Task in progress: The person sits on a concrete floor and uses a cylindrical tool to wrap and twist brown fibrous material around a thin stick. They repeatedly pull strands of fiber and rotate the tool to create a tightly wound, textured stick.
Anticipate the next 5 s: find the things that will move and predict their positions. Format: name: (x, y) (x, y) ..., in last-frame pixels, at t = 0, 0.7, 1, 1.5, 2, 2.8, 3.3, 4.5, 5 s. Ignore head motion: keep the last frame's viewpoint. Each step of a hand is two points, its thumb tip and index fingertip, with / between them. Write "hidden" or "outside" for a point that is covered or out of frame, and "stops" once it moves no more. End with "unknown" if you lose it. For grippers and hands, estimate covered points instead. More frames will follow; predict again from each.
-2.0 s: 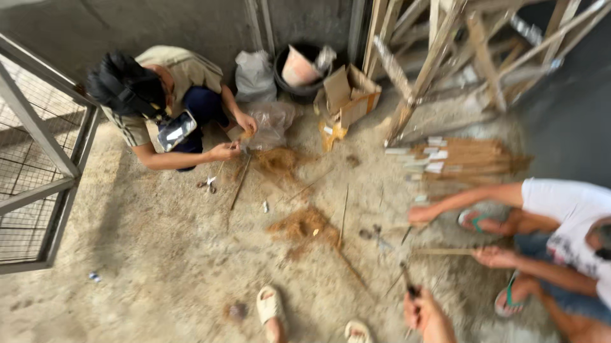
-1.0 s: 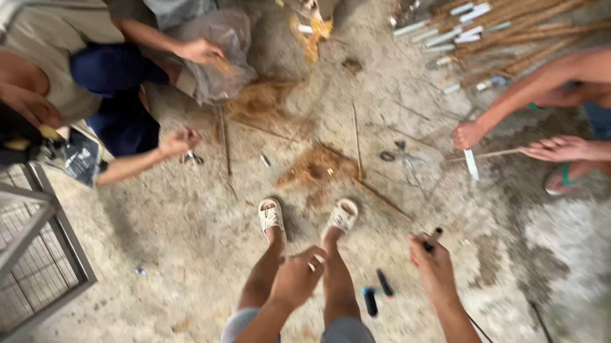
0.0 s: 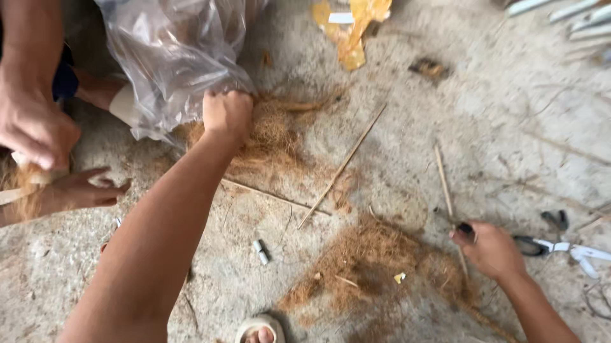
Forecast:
metal tube tool with black grip: (462, 230) (441, 236) (422, 170) (401, 136) outside (509, 220) (533, 227) (546, 200) (538, 201)
large clump of brown fiber: (258, 138) (284, 128) (336, 157) (335, 178) (235, 146) (203, 155) stops
small tuft of brown fiber: hidden hidden hidden (363, 130) (537, 111) (450, 191) (450, 204) (431, 189) (430, 186)
left hand: (250, 116)/(244, 110) (268, 88)/(266, 90) (337, 123)/(329, 120) (334, 202)/(328, 129) (216, 166)/(211, 125) (428, 228)/(419, 235) (415, 208)/(410, 214) (410, 191)/(389, 215) (398, 203)/(388, 216)
right hand: (435, 225)/(453, 228) (429, 247)/(433, 248) (397, 196)/(402, 180) (366, 160)/(369, 167) (544, 116)/(541, 123) (447, 235)/(450, 222) (462, 229)/(454, 235) (468, 209)/(461, 211) (465, 209)/(458, 214)

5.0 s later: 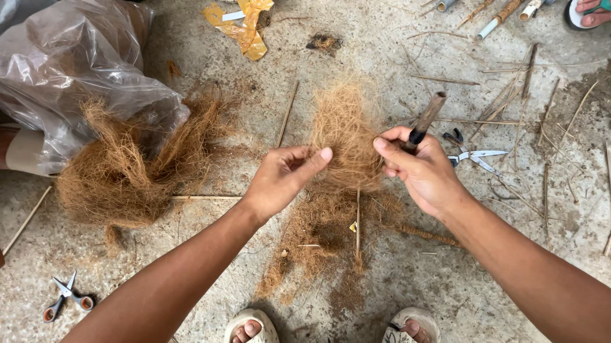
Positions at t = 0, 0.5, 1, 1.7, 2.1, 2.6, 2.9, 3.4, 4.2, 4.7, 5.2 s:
metal tube tool with black grip: (426, 120) (411, 127) (388, 152) (423, 139) (446, 122) (456, 100) (357, 197) (440, 187) (468, 162) (473, 154) (499, 139)
small tuft of brown fiber: (347, 136) (350, 144) (339, 167) (353, 150) (292, 120) (240, 139) (248, 152) (270, 145) (293, 141) (313, 163) (273, 142)
thin wooden stick: (358, 217) (358, 217) (358, 217) (358, 217) (358, 217) (358, 217) (358, 217) (407, 198) (405, 184) (389, 176) (400, 153)
left hand: (326, 158)/(323, 173) (321, 158)/(305, 186) (323, 161)/(311, 190) (333, 141)/(346, 151) (281, 110)/(294, 129) (231, 137)/(220, 140) (240, 147)/(224, 156) (255, 133)/(246, 154) (286, 137)/(271, 137) (325, 170)/(296, 144) (274, 133)/(258, 134)
right hand: (379, 146)/(376, 152) (364, 149)/(388, 164) (352, 172)/(383, 184) (380, 158)/(387, 174) (397, 136)/(403, 143) (425, 90)/(428, 105) (377, 188)/(346, 181) (456, 193)/(471, 192) (461, 182)/(480, 178) (447, 177)/(475, 177) (467, 163)/(486, 166)

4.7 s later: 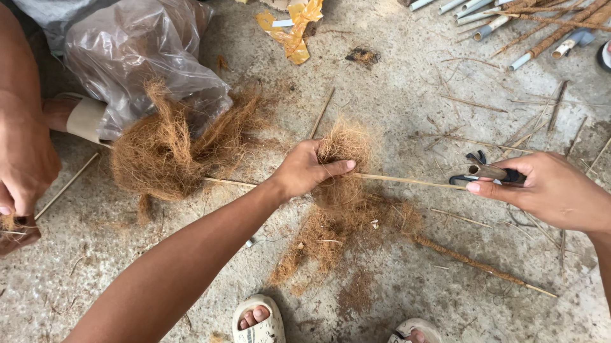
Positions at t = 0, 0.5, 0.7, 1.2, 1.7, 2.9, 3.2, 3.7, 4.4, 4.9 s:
metal tube tool with black grip: (496, 173) (523, 164) (485, 165) (467, 170) (500, 134) (506, 111) (522, 112) (457, 129) (429, 162) (441, 146)
small tuft of brown fiber: (342, 162) (306, 139) (315, 140) (314, 136) (327, 137) (426, 120) (433, 119) (385, 142) (373, 140) (381, 134)
thin wooden stick: (415, 181) (425, 162) (394, 157) (398, 169) (462, 104) (485, 110) (501, 114) (484, 100) (446, 101) (484, 77)
left hand: (354, 168)/(326, 144) (309, 131)/(291, 131) (318, 133)/(294, 129) (314, 124)/(290, 122) (321, 117)/(313, 129) (384, 187)/(382, 193) (374, 185)/(363, 176) (403, 136)/(392, 127) (392, 105)/(390, 105) (389, 183)/(381, 192)
right hand: (469, 192)/(496, 197) (489, 182)/(507, 189) (469, 179)/(483, 181) (461, 186)/(478, 190) (453, 163)/(457, 164) (448, 119)/(451, 124) (466, 113)/(467, 126) (408, 150)/(413, 153) (382, 178)/(394, 190) (398, 158)/(397, 163)

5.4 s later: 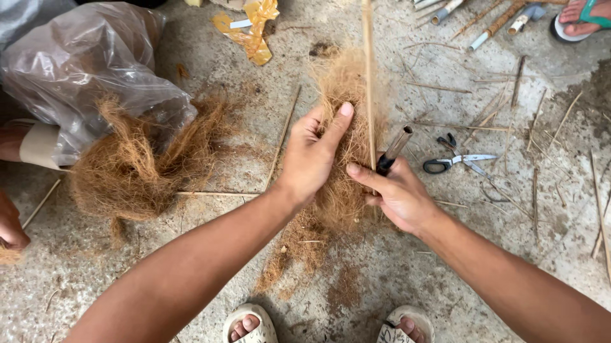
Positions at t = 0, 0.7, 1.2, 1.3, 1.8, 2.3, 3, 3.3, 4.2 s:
metal tube tool with black grip: (394, 151) (411, 140) (406, 139) (421, 135) (395, 173) (387, 178) (385, 175) (381, 180) (382, 189)
small tuft of brown fiber: (348, 129) (360, 121) (351, 122) (333, 111) (328, 87) (321, 78) (338, 76) (338, 83) (359, 120)
thin wooden stick: (370, 100) (395, 88) (380, 80) (384, 72) (346, 108) (342, 122) (353, 149) (348, 155) (353, 165)
left hand: (347, 111)/(361, 110) (359, 149)/(349, 139) (346, 99)/(358, 85) (324, 81)/(335, 66) (309, 66)/(312, 54) (299, 61)/(305, 48) (304, 62)/(332, 49) (323, 64)/(328, 39) (345, 69)/(372, 77)
right hand: (352, 170)/(359, 176) (367, 152)/(369, 158) (371, 156)/(372, 162) (388, 152)/(377, 156) (373, 177)/(370, 190) (369, 183)/(365, 195) (366, 182)/(363, 195) (363, 190)/(359, 203) (360, 194)/(357, 204)

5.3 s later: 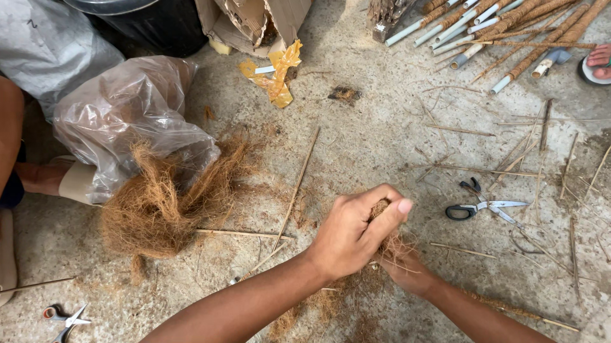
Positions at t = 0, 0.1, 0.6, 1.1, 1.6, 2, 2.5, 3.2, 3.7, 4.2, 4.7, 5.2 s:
metal tube tool with black grip: hidden hidden (426, 241) (575, 231) (470, 260) (446, 305) (500, 252) (479, 222) (424, 249) (383, 269) (439, 272) (485, 207)
small tuft of brown fiber: (386, 229) (388, 230) (387, 208) (419, 212) (414, 231) (409, 260) (345, 238) (392, 250) (382, 240) (346, 191) (361, 203) (380, 217)
thin wooden stick: hidden hidden hidden hidden hidden hidden hidden hidden hidden (365, 223) (422, 235) (473, 162)
left hand: (405, 207)/(401, 218) (406, 215)/(399, 219) (398, 194)/(391, 215) (442, 221)/(427, 221) (433, 253)/(429, 206) (453, 282)/(437, 281) (375, 220)/(358, 251) (419, 283)/(410, 221) (362, 245)/(382, 205) (333, 163)/(326, 184) (354, 175)/(353, 185) (371, 197)/(382, 189)
right hand: (371, 252)/(371, 228) (372, 257)/(372, 234) (402, 247)/(411, 261) (491, 236)/(484, 215) (411, 242)/(414, 226) (395, 276)/(398, 256) (475, 264)/(509, 277) (437, 257)/(430, 232) (357, 264)/(355, 232) (366, 274)/(355, 273) (403, 259)/(401, 268) (426, 207)/(422, 193)

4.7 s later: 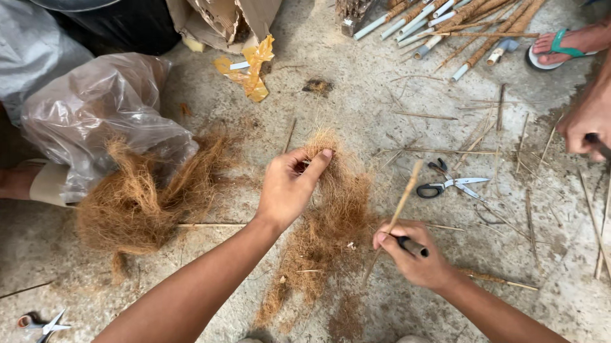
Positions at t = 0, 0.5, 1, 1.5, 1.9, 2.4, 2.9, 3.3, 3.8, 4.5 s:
metal tube tool with black grip: (412, 247) (446, 180) (413, 174) (434, 167) (382, 229) (366, 222) (355, 226) (455, 241) (421, 230) (418, 231)
small tuft of brown fiber: (336, 186) (354, 196) (364, 209) (355, 195) (347, 172) (362, 194) (361, 202) (367, 213) (366, 216) (362, 212)
thin wooden stick: (396, 214) (433, 139) (389, 134) (417, 124) (366, 201) (358, 211) hidden hidden hidden hidden
left hand: (328, 159)/(328, 170) (345, 178)/(355, 170) (353, 186)/(375, 176) (344, 166)/(350, 170) (328, 143)/(340, 137) (351, 181)/(358, 166) (352, 206)/(357, 189) (362, 209)/(367, 194) (362, 212)/(365, 196) (380, 212)/(365, 209)
right hand: (379, 238)/(378, 247) (394, 184)/(392, 172) (373, 194)/(369, 189) (404, 182)/(395, 169) (370, 238)/(370, 244) (354, 230)/(352, 224) (349, 234)/(347, 236) (415, 231)/(419, 220) (379, 213)/(379, 200) (375, 223)/(377, 218)

